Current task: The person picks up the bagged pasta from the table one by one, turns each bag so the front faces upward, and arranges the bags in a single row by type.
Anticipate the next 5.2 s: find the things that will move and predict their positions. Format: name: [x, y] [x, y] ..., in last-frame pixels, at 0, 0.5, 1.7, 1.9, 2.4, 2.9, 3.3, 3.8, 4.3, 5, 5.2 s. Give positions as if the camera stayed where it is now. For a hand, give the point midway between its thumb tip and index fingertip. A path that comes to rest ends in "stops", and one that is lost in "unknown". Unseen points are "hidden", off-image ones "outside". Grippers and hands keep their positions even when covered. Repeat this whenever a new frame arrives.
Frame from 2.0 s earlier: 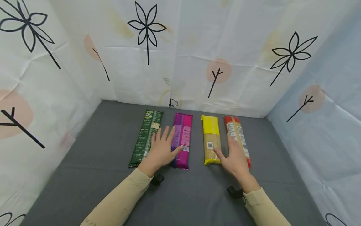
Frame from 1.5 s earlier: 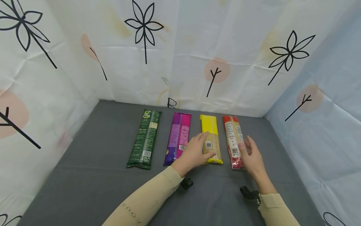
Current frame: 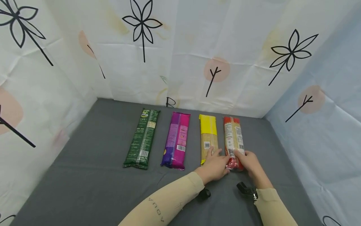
red bag of spaghetti: [234, 143] [234, 143] [220, 134] [214, 134] [208, 138] [207, 141] [213, 144] [230, 139] [239, 142] stops
left hand: [230, 164] [231, 156] [218, 136] [214, 134] [207, 132] [208, 134] [213, 138] [227, 149] [236, 168] [214, 160] [205, 152]
right hand: [237, 152] [238, 154] [228, 155] [224, 155] [213, 157] [218, 148] [219, 152] [236, 146] [245, 146] [233, 140] [223, 141]

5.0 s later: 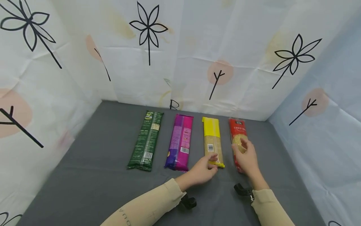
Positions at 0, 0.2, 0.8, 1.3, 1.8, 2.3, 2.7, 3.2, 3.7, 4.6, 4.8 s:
yellow bag of spaghetti: [213, 142] [213, 142] [213, 142] [213, 142] [213, 142] [212, 144] [211, 144] [210, 139] [208, 136] [193, 139] [193, 142]
left hand: [218, 162] [209, 154] [207, 151] [208, 150] [207, 142] [206, 140] [205, 140] [205, 134] [202, 128] [191, 134] [192, 135]
right hand: [237, 142] [227, 143] [222, 145] [221, 148] [217, 150] [215, 151] [212, 150] [212, 147] [210, 146] [198, 155] [201, 153]

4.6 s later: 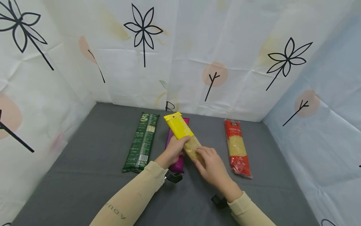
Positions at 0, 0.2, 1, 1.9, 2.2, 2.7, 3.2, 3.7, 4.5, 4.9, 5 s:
yellow bag of spaghetti: [189, 141] [189, 144] [192, 147] [212, 137] [213, 142] stops
left hand: [187, 136] [188, 137] [192, 139] [207, 148] [209, 157] [209, 161] [209, 163] [208, 164] [188, 145] [170, 139] [167, 137]
right hand: [194, 157] [197, 155] [199, 154] [216, 143] [217, 147] [217, 149] [218, 149] [217, 149] [209, 142] [199, 138] [195, 138]

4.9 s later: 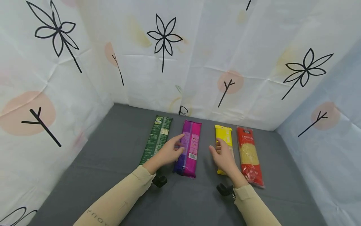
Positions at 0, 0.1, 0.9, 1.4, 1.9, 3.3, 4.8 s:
purple and pink bag of spaghetti: [188, 148] [188, 148] [188, 148] [190, 149] [190, 149] [192, 147] [184, 137]
left hand: [184, 142] [181, 140] [182, 137] [185, 141] [185, 141] [184, 139] [178, 126]
right hand: [212, 143] [208, 143] [195, 148] [194, 148] [194, 151] [192, 149] [187, 146]

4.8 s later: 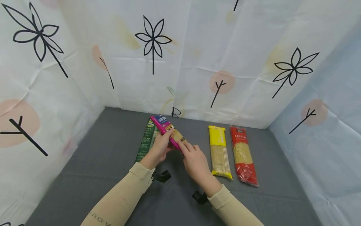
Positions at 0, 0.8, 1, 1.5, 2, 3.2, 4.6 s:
purple and pink bag of spaghetti: [177, 139] [175, 147] [176, 149] [178, 150] [181, 149] [193, 147] [193, 149]
left hand: [170, 128] [168, 129] [169, 129] [170, 131] [173, 135] [187, 156] [176, 159]
right hand: [180, 149] [182, 152] [183, 152] [182, 154] [187, 151] [196, 153] [194, 150]

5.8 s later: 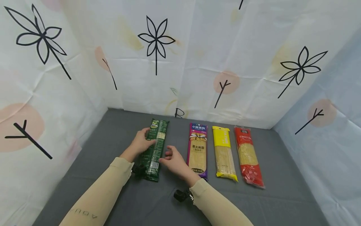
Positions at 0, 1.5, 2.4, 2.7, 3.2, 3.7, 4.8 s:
dark green bag of spaghetti: [154, 149] [158, 151] [164, 144] [167, 139] [167, 137] [165, 140] [162, 144]
left hand: [152, 135] [153, 140] [160, 132] [160, 128] [159, 125] [157, 129] [155, 130]
right hand: [162, 153] [161, 153] [168, 144] [169, 143] [167, 145] [165, 147] [169, 150]

